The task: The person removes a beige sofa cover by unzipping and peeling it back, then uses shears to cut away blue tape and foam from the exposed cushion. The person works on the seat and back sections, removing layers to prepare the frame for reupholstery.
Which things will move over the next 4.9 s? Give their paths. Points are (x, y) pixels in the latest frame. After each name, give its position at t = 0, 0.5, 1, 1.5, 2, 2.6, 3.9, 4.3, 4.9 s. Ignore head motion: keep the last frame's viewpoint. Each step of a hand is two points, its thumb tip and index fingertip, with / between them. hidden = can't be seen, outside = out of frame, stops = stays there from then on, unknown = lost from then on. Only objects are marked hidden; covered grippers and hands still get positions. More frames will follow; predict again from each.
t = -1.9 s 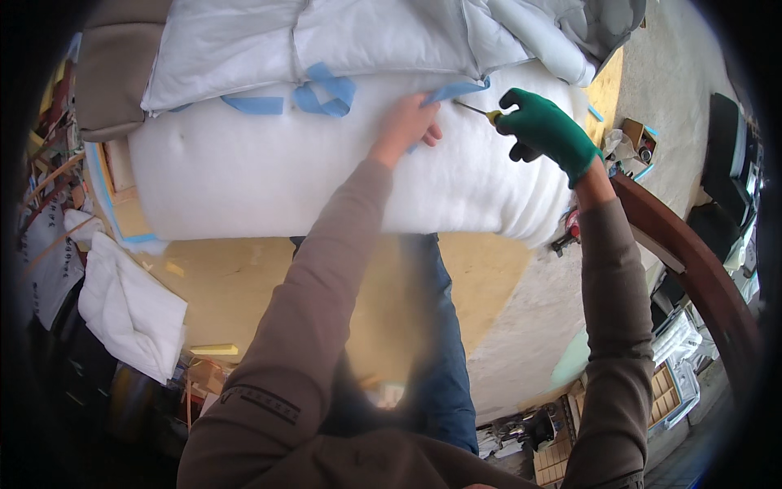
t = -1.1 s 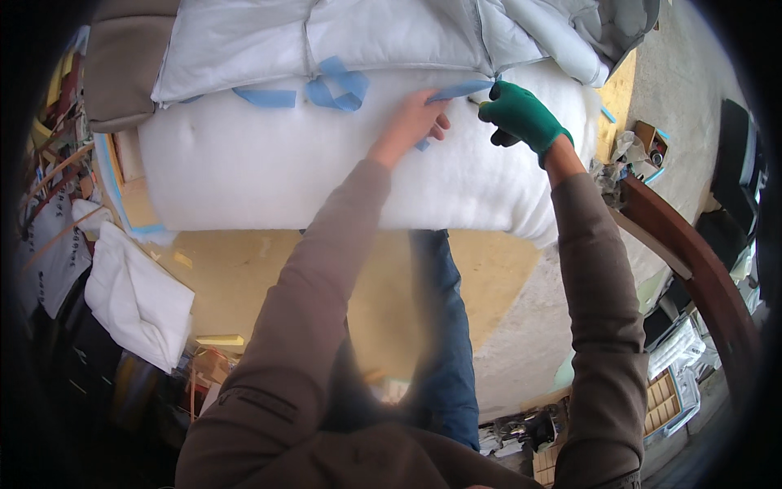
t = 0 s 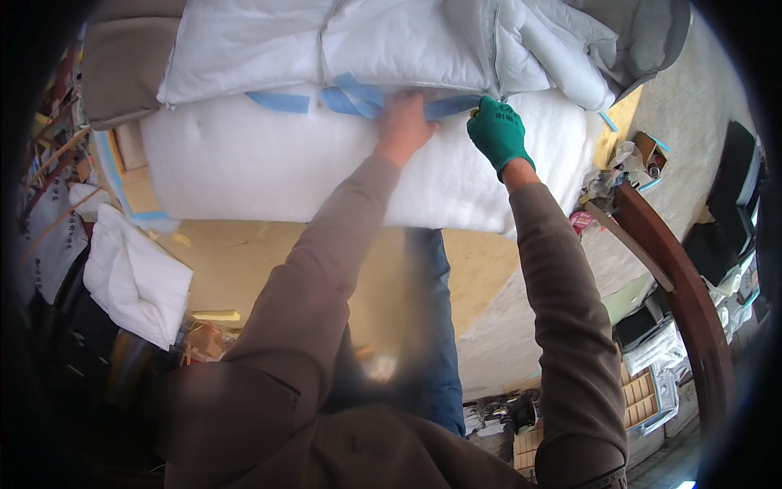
yellow-handled screwdriver: (474, 112) (475, 115) (461, 107) (490, 127) (493, 130) (474, 114) (520, 191) (510, 165) (490, 128)
blue fabric strip: (447, 106) (448, 108) (440, 108) (444, 101) (448, 100) (449, 101) (466, 108) (471, 104) (483, 110)
left hand: (434, 125)/(422, 101) (435, 126)/(422, 102) (436, 124)/(420, 97) (435, 120)/(416, 99) (438, 120)/(420, 97) (438, 121)/(423, 99) (476, 98)/(473, 91) (478, 97)/(472, 90) (405, 140)/(389, 147)
right hand: (476, 113)/(480, 110) (479, 123)/(478, 113) (462, 112)/(464, 111) (493, 135)/(493, 141) (500, 140)/(500, 144) (474, 116)/(478, 113) (532, 215)/(530, 200) (519, 183)/(518, 183) (497, 133)/(497, 131)

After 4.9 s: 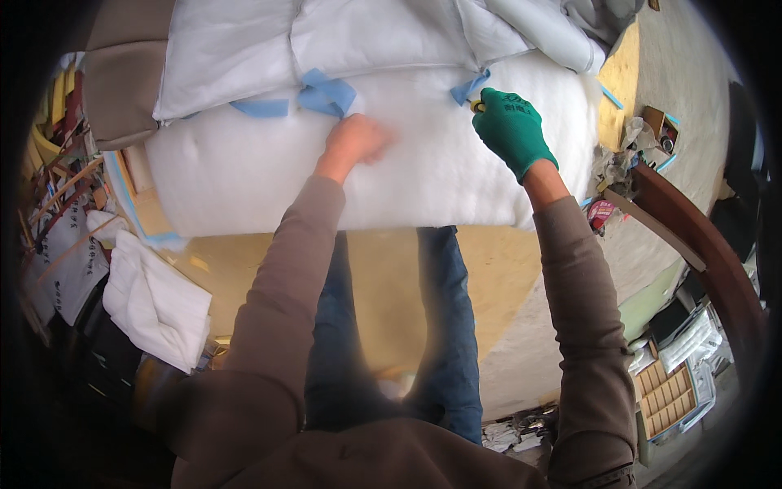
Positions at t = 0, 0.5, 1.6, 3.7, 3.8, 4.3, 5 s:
yellow-handled screwdriver: (478, 106) (467, 104) (499, 126) (315, 117) (315, 116) (313, 109) (328, 108)
blue fabric strip: (325, 94) (325, 94) (325, 94) (325, 94) (325, 94) (270, 89) (303, 104)
left hand: (395, 134)/(380, 145) (403, 132)/(384, 147) (405, 131)/(388, 145) (246, 118)/(240, 109) (262, 111)/(258, 105) (280, 72)/(288, 78) (312, 115)/(301, 93)
right hand: (486, 110)/(487, 108) (478, 109)/(477, 104) (509, 139)/(517, 147) (323, 116)/(331, 120) (322, 113)/(330, 117) (316, 111)/(321, 113) (326, 110)/(335, 115)

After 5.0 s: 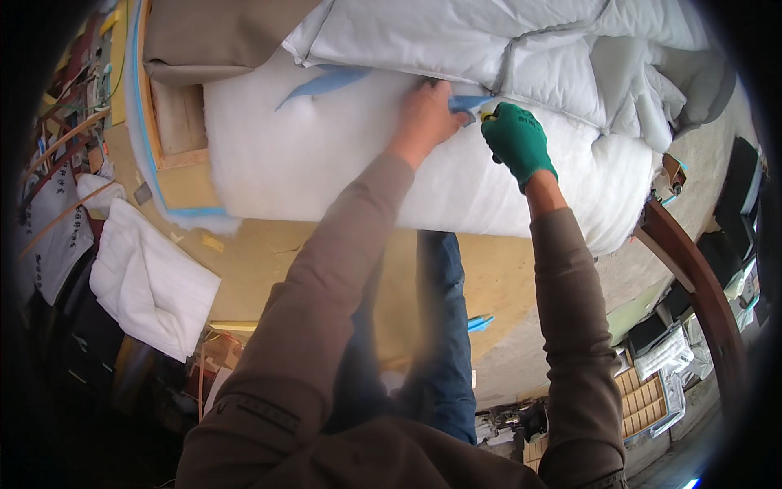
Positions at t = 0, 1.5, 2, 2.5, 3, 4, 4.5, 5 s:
yellow-handled screwdriver: (487, 117) (476, 111) (470, 108) (483, 112) (469, 105) (543, 174) (507, 143) (478, 113)
blue fabric strip: (464, 104) (461, 106) (459, 104) (459, 105) (452, 106) (480, 109) (474, 106) (473, 108)
left hand: (459, 115)/(447, 87) (453, 116)/(445, 92) (448, 108)/(444, 89) (451, 113)/(444, 90) (451, 123)/(442, 96) (469, 108)/(462, 100) (470, 110)/(467, 96) (406, 139)/(383, 117)
right hand: (490, 120)/(489, 125) (477, 114)/(485, 113) (473, 102)/(478, 107) (482, 112)/(484, 115) (472, 105)/(476, 106) (549, 194)/(550, 195) (513, 152)/(518, 155) (480, 113)/(483, 115)

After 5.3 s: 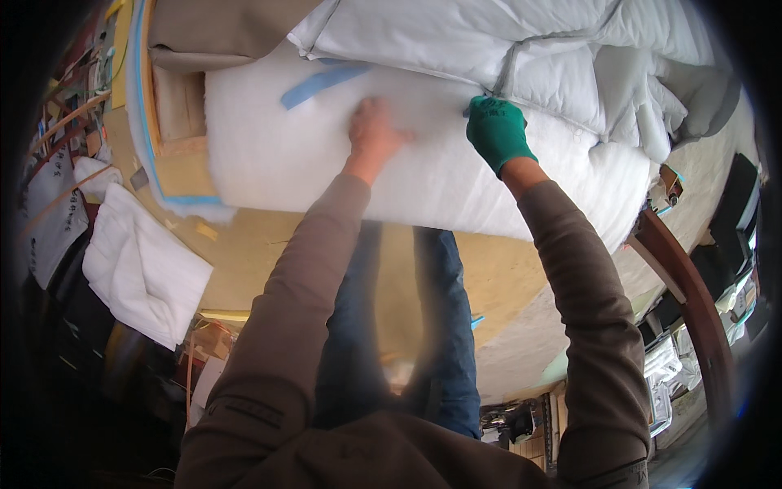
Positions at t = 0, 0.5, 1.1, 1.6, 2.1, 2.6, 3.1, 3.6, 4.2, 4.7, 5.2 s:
yellow-handled screwdriver: (473, 109) (474, 110) (510, 148) (498, 128) (507, 129) (365, 146) (346, 118) (329, 107) (325, 100) (319, 91) (344, 94)
blue fabric strip: (321, 82) (321, 82) (321, 82) (321, 82) (321, 82) (305, 60) (276, 79) (303, 64) (318, 62) (324, 62) (327, 64)
left hand: (409, 136)/(387, 104) (411, 135)/(390, 106) (412, 133)/(390, 103) (406, 131)/(382, 104) (381, 129)/(368, 113) (272, 69)/(273, 63) (235, 84)/(235, 76) (328, 92)/(306, 79) (331, 89)/(312, 76) (334, 88)/(316, 75) (338, 90)/(318, 76)
right hand: (476, 113)/(478, 114) (478, 104)/(483, 108) (519, 158)/(525, 163) (500, 132)/(508, 135) (510, 133)/(521, 141) (384, 160)/(386, 159) (353, 127)/(361, 129) (329, 113)/(343, 117) (324, 104)/(332, 103) (322, 88)/(331, 95) (342, 98)/(353, 98)

